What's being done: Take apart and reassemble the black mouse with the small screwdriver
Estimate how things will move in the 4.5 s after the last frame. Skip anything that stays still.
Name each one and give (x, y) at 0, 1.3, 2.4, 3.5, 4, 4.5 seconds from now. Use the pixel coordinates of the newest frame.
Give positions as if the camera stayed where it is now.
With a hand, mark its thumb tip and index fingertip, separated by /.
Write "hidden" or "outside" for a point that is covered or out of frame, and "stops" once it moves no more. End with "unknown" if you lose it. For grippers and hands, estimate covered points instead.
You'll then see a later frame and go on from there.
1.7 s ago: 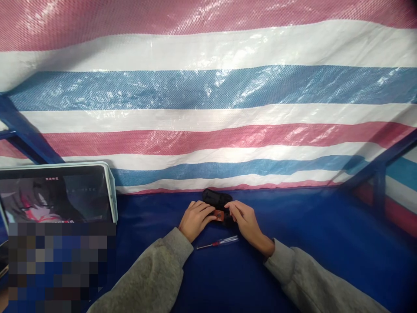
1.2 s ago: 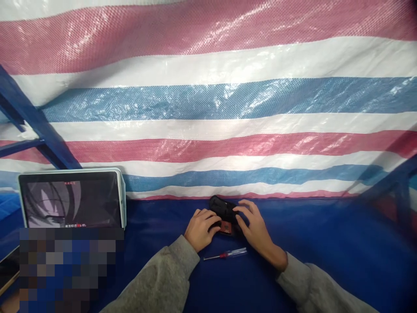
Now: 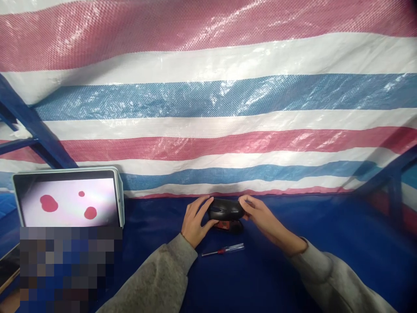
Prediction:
black computer mouse body: (228, 226) (224, 227) (225, 219) (220, 215) stops
black mouse top shell: (225, 210) (224, 221) (225, 216) hidden hidden hidden
small screwdriver with clear and red handle: (223, 250) (223, 250) (223, 250) (222, 203) (226, 200) (227, 199)
left hand: (216, 218)/(213, 199) (219, 236)/(217, 200) (219, 222)/(216, 201) (202, 206)/(209, 204) (211, 212)/(212, 206) (210, 212)/(213, 212)
right hand: (240, 199)/(241, 208) (231, 232)/(220, 213) (238, 226)/(225, 204) (229, 200)/(229, 203) (234, 195)/(235, 198) (234, 195)/(234, 198)

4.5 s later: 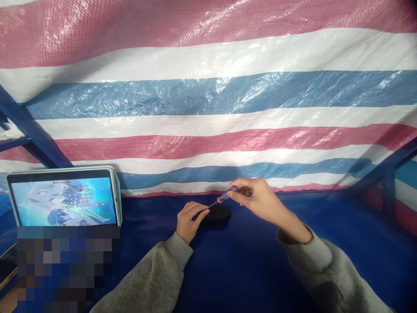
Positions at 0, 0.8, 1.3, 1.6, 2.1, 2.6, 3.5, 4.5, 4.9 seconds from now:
small screwdriver with clear and red handle: (223, 197) (232, 193) (232, 198) (232, 201) (233, 200) (225, 204) (222, 204) (231, 198) (230, 201)
left hand: (207, 210)/(209, 210) (218, 224)/(219, 208) (219, 226)/(222, 212) (219, 227)/(222, 213) (219, 227)/(223, 213) (217, 221)/(217, 211) (211, 215)/(213, 214) (220, 226)/(223, 212) (221, 228)/(223, 213)

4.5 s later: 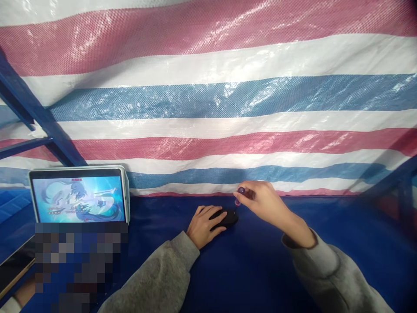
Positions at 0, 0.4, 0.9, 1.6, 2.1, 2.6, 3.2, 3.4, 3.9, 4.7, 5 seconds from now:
black computer mouse body: (223, 218) (224, 218) (225, 219) (225, 219) (225, 218) (228, 221) (234, 215) (235, 216) (233, 213) stops
small screwdriver with clear and red handle: (238, 200) (237, 203) (239, 203) (239, 205) (239, 204) (240, 206) (248, 203) (249, 205) (246, 200) stops
left hand: (226, 228)/(228, 214) (226, 229)/(229, 215) (221, 227)/(231, 215) (222, 227)/(231, 215) (222, 227)/(230, 215) (226, 232)/(230, 218) (232, 227)/(238, 214) (233, 227)/(239, 214) (229, 223)/(237, 212) stops
right hand: (237, 193)/(240, 201) (234, 195)/(239, 204) (236, 192)/(236, 197) (232, 195)/(236, 199) (237, 196)/(234, 198) (236, 195)/(234, 197) (246, 194)/(244, 198) (244, 193)/(245, 198) (242, 192)/(242, 192) stops

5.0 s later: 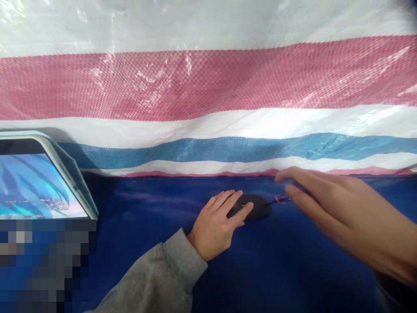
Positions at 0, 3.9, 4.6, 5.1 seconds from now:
black computer mouse body: (250, 207) (249, 203) (236, 203) (238, 204)
small screwdriver with clear and red handle: (283, 199) (289, 190) (264, 217) (275, 198)
left hand: (241, 219)/(254, 204) (242, 219)/(252, 201) (228, 198)/(233, 190) (225, 201)/(233, 200)
right hand: (288, 190)/(274, 179) (290, 180)/(283, 176) (261, 208)/(257, 201) (245, 217)/(240, 191)

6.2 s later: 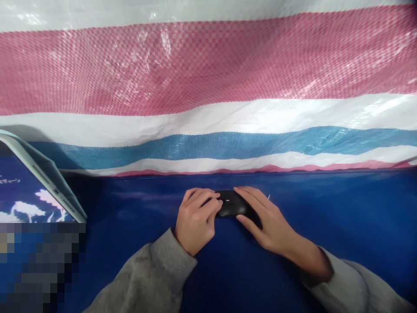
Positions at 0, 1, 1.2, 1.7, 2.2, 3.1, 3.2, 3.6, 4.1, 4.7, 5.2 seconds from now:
small screwdriver with clear and red handle: (268, 199) (268, 199) (268, 199) (268, 199) (268, 199) (240, 219) (246, 217) (274, 169) (260, 188) (273, 194) (275, 205)
left hand: (217, 203)/(224, 209) (226, 216)/(233, 195) (225, 210)/(229, 194) (233, 217)/(237, 198) (230, 212)/(233, 193) (226, 212)/(231, 195) (226, 211)/(231, 195) (228, 212)/(233, 195) (235, 217)/(237, 198) (237, 218)/(238, 199) (237, 219)/(242, 201)
right hand: (240, 217)/(234, 190) (240, 217)/(235, 190) (243, 216)/(238, 189) (244, 208)/(237, 193) (252, 203)/(248, 201) (248, 213)/(239, 198) (254, 211)/(245, 206) (261, 177)/(260, 149) (250, 189)/(251, 190) (258, 189)/(259, 190) (264, 180)/(256, 183)

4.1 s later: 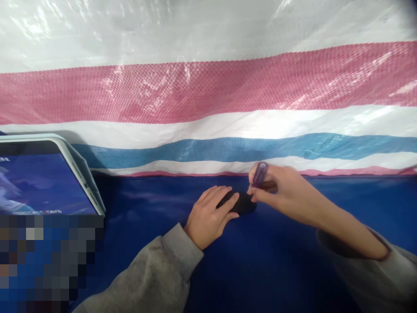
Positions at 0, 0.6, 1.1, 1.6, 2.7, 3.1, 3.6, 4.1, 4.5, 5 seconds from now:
small screwdriver with clear and red handle: (257, 181) (264, 183) (264, 190) (267, 191) stops
right hand: (252, 188)/(252, 189) (258, 186)/(259, 187) (263, 177)/(257, 181) (268, 180)/(252, 170) (270, 179)/(259, 173) (268, 183)/(255, 174) (266, 184)/(255, 175) (266, 186)/(252, 176) (269, 181)/(255, 176) (269, 182)/(254, 175)

